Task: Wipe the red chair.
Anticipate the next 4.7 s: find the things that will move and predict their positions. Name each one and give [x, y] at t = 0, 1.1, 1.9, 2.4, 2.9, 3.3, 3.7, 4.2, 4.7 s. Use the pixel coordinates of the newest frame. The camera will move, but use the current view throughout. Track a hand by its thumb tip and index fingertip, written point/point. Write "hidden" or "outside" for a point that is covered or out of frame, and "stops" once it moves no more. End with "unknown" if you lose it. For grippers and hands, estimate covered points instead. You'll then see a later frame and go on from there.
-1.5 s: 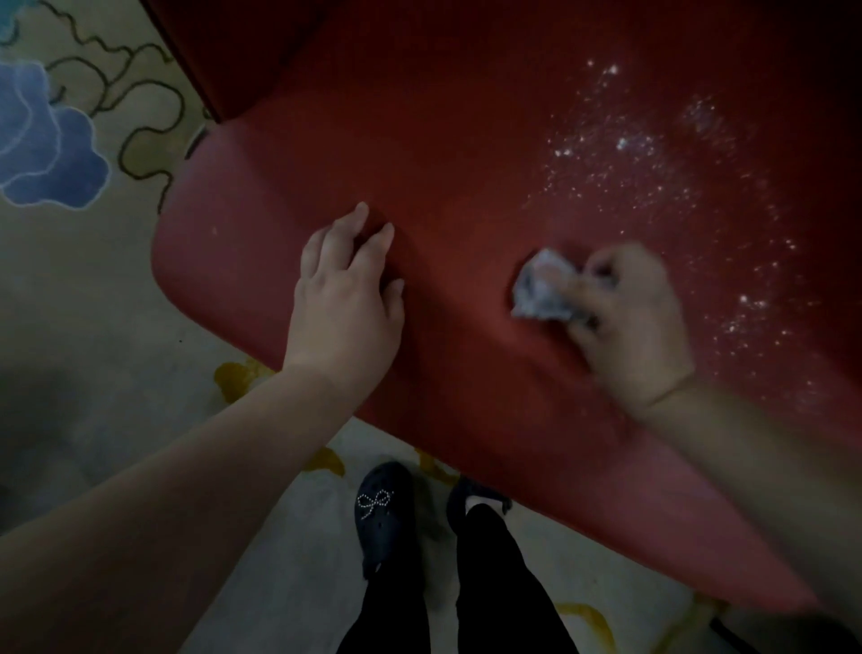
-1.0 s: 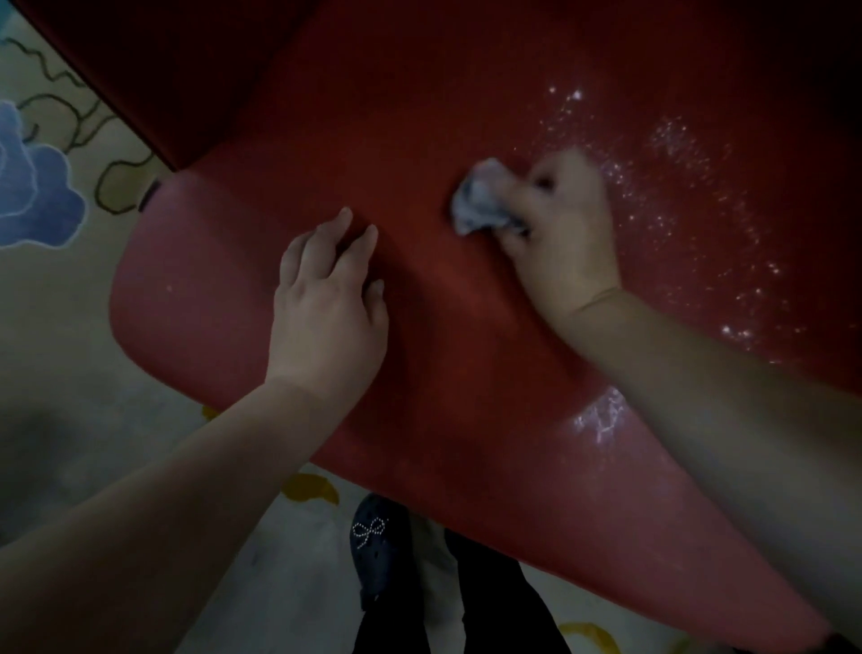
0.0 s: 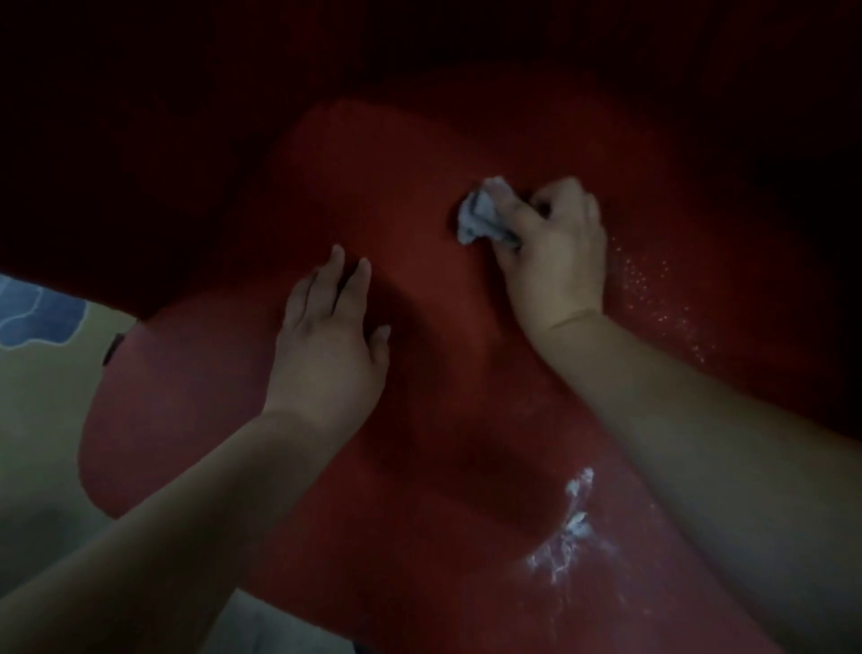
crumpled gray cloth: [483, 214] [605, 266] [587, 243] [637, 296] [661, 330] [564, 357] [592, 371] [641, 383] [618, 428]
left hand: [382, 321]/[359, 253] [464, 270]/[458, 192] [502, 269]/[500, 199] [532, 270]/[537, 204] [529, 270]/[538, 207] [497, 282]/[512, 226] [451, 305]/[463, 250] [459, 420]/[479, 343] [455, 464]/[471, 370]
right hand: [499, 232]/[490, 177] [605, 297]/[637, 242] [611, 271]/[622, 211] [659, 336]/[670, 271] [680, 369]/[697, 310] [559, 385]/[594, 338] [605, 405]/[634, 350] [655, 418]/[674, 364] [631, 463]/[644, 408]

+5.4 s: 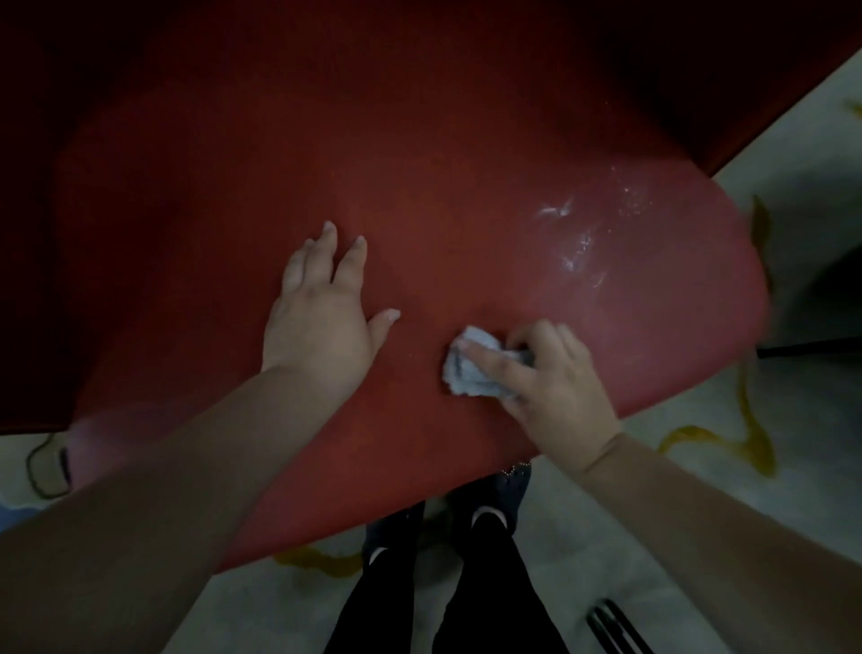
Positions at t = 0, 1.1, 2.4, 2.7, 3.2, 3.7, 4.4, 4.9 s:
crumpled gray cloth: [473, 365] [496, 315] [497, 351] [564, 300] [569, 274] [551, 227] [583, 154] [592, 86]
left hand: [394, 307]/[355, 233] [364, 321]/[356, 261] [403, 316]/[396, 269] [425, 290]/[415, 243] [448, 257]/[439, 210] [469, 249]/[428, 142] [469, 263]/[443, 147] [466, 266]/[439, 148]
right hand: [498, 376]/[468, 336] [524, 331]/[508, 280] [520, 370]/[510, 315] [579, 331]/[582, 275] [579, 303]/[585, 246] [565, 247]/[562, 191] [599, 171]/[601, 118] [604, 105]/[623, 56]

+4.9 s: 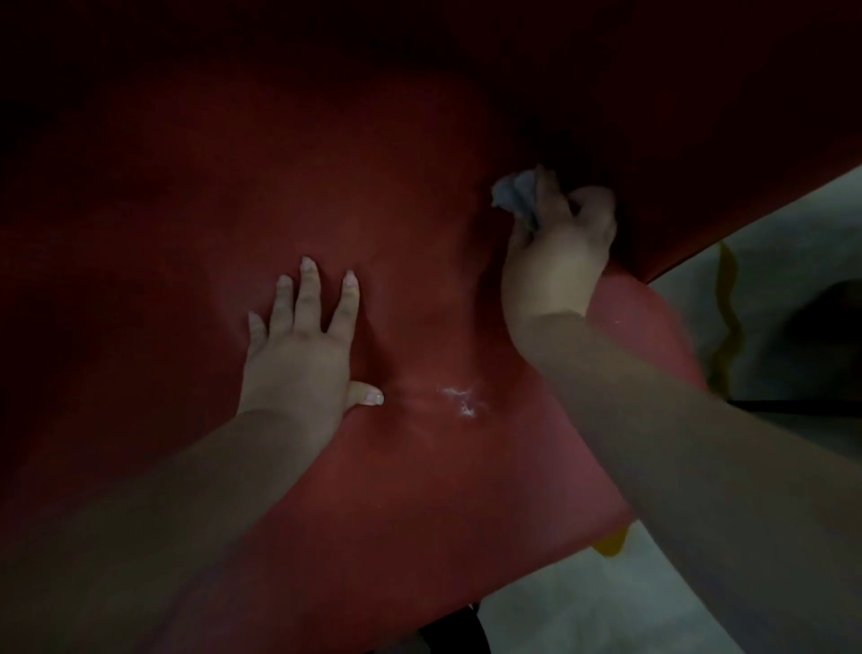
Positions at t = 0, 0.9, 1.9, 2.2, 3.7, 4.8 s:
crumpled gray cloth: [517, 196] [489, 291] [443, 409] [381, 459] [603, 260] [483, 130]
left hand: [387, 391]/[350, 267] [387, 394]/[349, 267] [275, 473]/[266, 401] [252, 484]/[248, 414] [312, 312]/[267, 247] [290, 289]/[261, 227]
right hand: [530, 218]/[548, 166] [516, 303]/[501, 253] [454, 436]/[464, 382] [414, 482]/[394, 429] [594, 284]/[640, 258] [489, 157]/[503, 101]

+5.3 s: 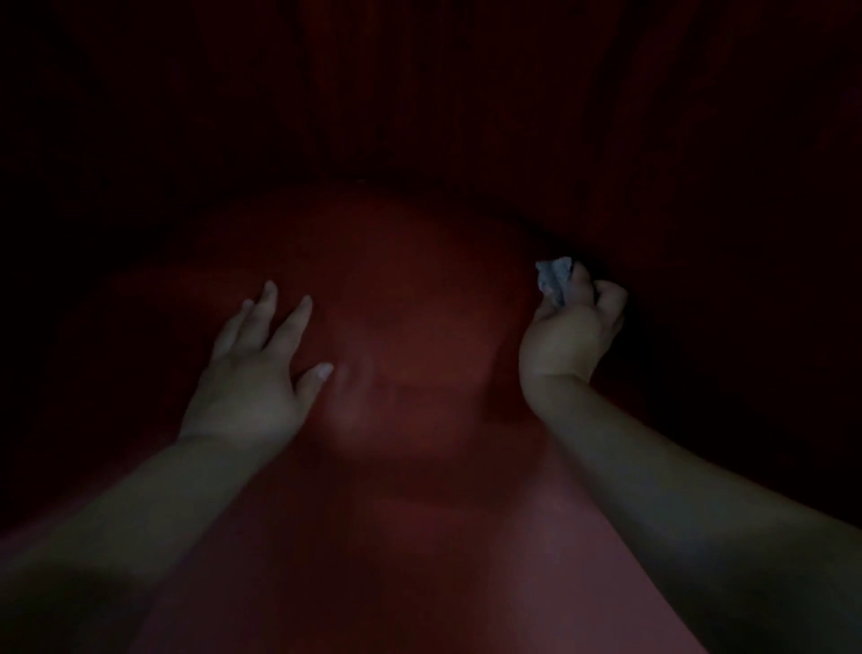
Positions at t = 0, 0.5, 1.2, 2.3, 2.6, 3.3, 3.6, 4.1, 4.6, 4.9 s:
crumpled gray cloth: [555, 279] [535, 232] [452, 196] [283, 211] [219, 376] [301, 483] [315, 406] [290, 529] [358, 557] hidden
left hand: [329, 359]/[304, 290] [341, 365]/[312, 289] [287, 353]/[262, 296] [155, 415]/[130, 370] [152, 448]/[126, 401] [198, 484]/[178, 425] [199, 498]/[180, 432] [195, 528]/[178, 459] outside unknown
right hand: [559, 293]/[578, 263] [534, 252]/[560, 228] [462, 201]/[469, 182] [290, 227]/[289, 187] [246, 384]/[209, 345] [346, 489]/[290, 454] [343, 425]/[311, 378] [325, 536]/[274, 502] [385, 610]/[355, 495] unknown

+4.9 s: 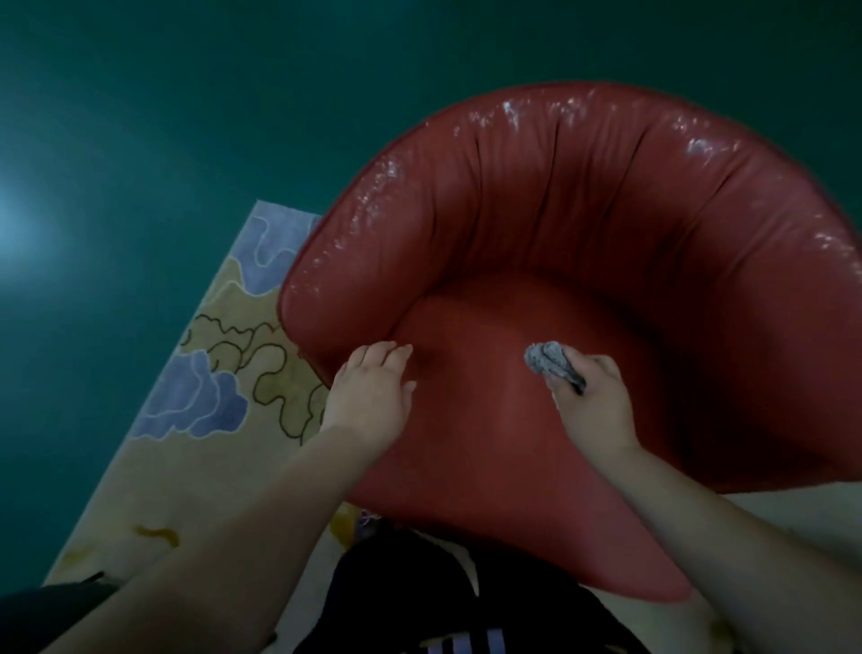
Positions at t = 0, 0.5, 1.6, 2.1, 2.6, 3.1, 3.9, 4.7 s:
crumpled gray cloth: [551, 363] [439, 361] [347, 285] [323, 272] [303, 271] [297, 280] [372, 243] [360, 223]
left hand: [410, 377]/[407, 339] [258, 335]/[266, 295] [316, 238]/[347, 190] [331, 246]/[353, 188] [332, 246]/[354, 187] [331, 248]/[356, 191] [329, 242]/[352, 189] [338, 224]/[366, 175]
right hand: [549, 375]/[555, 343] [434, 365]/[433, 358] [347, 286]/[341, 280] [313, 282]/[342, 266] [302, 286]/[319, 257] [299, 307]/[314, 261] [368, 253]/[390, 230] [359, 226]/[376, 201]

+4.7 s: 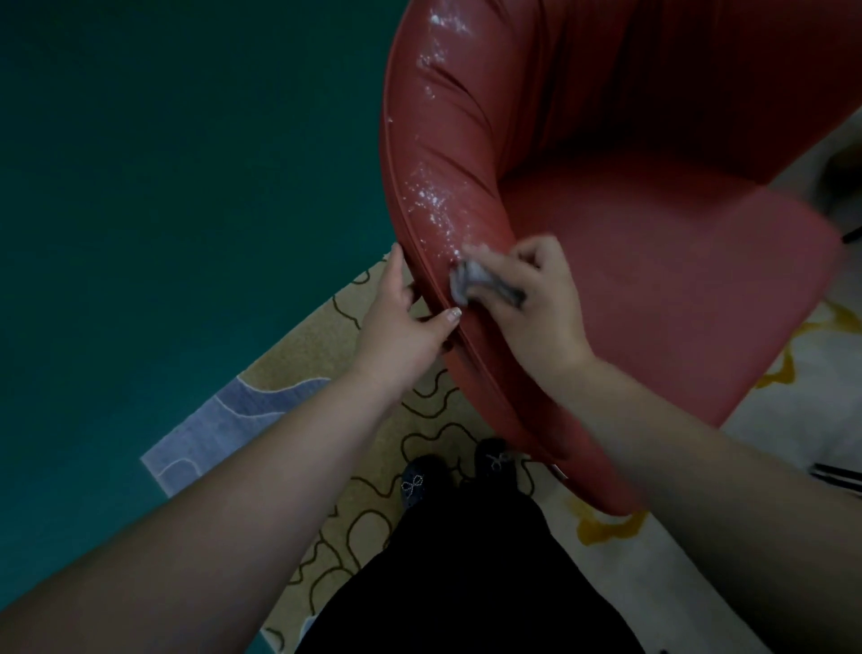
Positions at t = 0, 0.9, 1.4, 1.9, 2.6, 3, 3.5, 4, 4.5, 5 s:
crumpled gray cloth: [478, 281] [437, 251] [415, 208] [393, 162] [390, 110] [399, 23] [399, 14] outside outside [445, 2]
left hand: [460, 311]/[405, 234] [468, 297]/[404, 219] [462, 285]/[399, 223] [441, 243]/[387, 222] [437, 241]/[387, 220] [387, 126]/[376, 140] [376, 135]/[379, 143] [388, 125]/[382, 132] [383, 130]/[379, 137] [387, 117]/[384, 136]
right hand: [473, 287]/[474, 238] [440, 256]/[422, 219] [417, 209]/[398, 179] [398, 161]/[378, 134] [397, 113]/[378, 88] [397, 27]/[386, 1] [402, 12]/outside outside [446, 4]/outside [445, 3]/outside

